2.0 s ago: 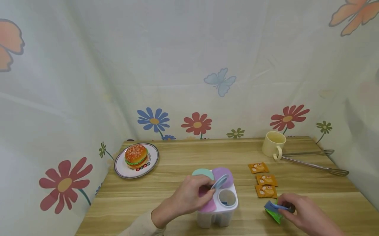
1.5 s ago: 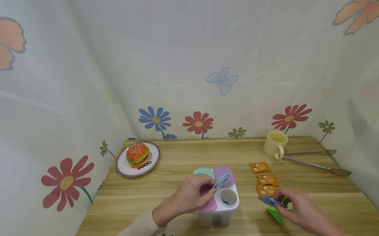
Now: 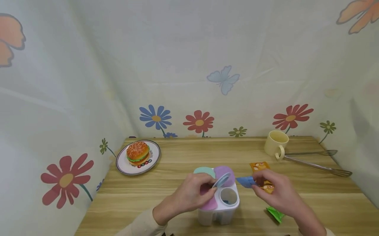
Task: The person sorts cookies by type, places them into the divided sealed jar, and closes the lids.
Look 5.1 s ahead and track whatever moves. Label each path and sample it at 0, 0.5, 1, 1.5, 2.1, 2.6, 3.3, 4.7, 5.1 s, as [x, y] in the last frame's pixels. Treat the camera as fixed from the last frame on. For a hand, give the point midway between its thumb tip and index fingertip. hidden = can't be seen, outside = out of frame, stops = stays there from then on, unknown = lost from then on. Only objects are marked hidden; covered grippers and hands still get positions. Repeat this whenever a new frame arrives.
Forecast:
blue cookie packet: [247, 182] [239, 181] [231, 185] [228, 189] [227, 193] [228, 197] hidden hidden hidden
left hand: [213, 187] [214, 187] [214, 187] [214, 187] [214, 186] [214, 187] [214, 187] [218, 191] [220, 197]
right hand: [247, 182] [239, 182] [232, 185] [228, 189] [227, 189] [228, 196] [228, 198] [226, 199] [222, 199]

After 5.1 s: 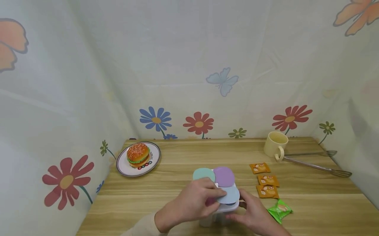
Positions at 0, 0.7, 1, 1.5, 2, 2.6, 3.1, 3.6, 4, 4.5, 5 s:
left hand: [220, 197] [224, 203] [226, 203] [230, 203] [229, 206] [228, 204] [220, 200] [201, 177] [191, 172] [193, 176] [196, 179]

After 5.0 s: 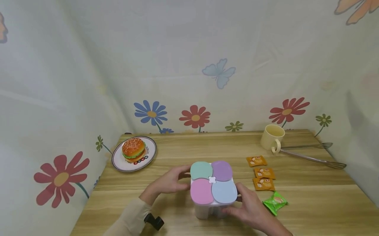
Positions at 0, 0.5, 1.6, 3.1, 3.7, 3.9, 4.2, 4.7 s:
left hand: [192, 175] [194, 178] [195, 179] [195, 184] [194, 187] [194, 188] [194, 190] [195, 192]
right hand: [220, 197] [220, 197] [221, 194] [220, 192] [220, 190] [221, 190] [222, 189] [224, 185]

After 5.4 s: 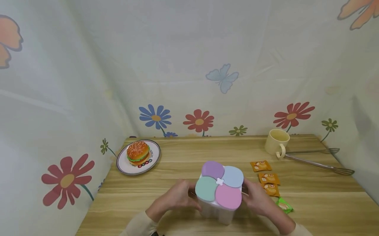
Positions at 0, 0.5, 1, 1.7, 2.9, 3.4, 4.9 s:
left hand: [199, 200] [199, 202] [199, 203] [199, 204] [200, 204] [198, 197] [223, 195]
right hand: [231, 184] [230, 182] [229, 182] [228, 180] [230, 181] [234, 179] [254, 183]

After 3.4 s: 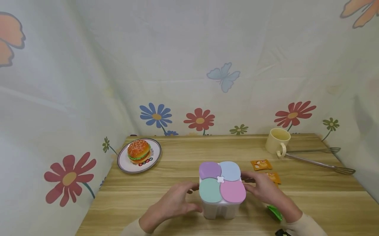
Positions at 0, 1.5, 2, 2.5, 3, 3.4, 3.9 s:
left hand: [199, 196] [224, 194] [227, 195] [227, 195] [226, 196] [226, 194] [226, 191]
right hand: [234, 178] [254, 182] [256, 186] [256, 185] [257, 187] [258, 183] [257, 178]

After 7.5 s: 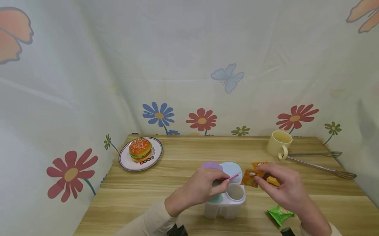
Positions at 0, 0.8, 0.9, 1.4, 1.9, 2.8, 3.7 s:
orange cookie packet: [252, 178] [241, 181] [240, 182] [237, 183] [236, 184] [234, 192] [232, 191]
right hand: [250, 175] [239, 178] [238, 178] [236, 180] [235, 182] [232, 185] [231, 195]

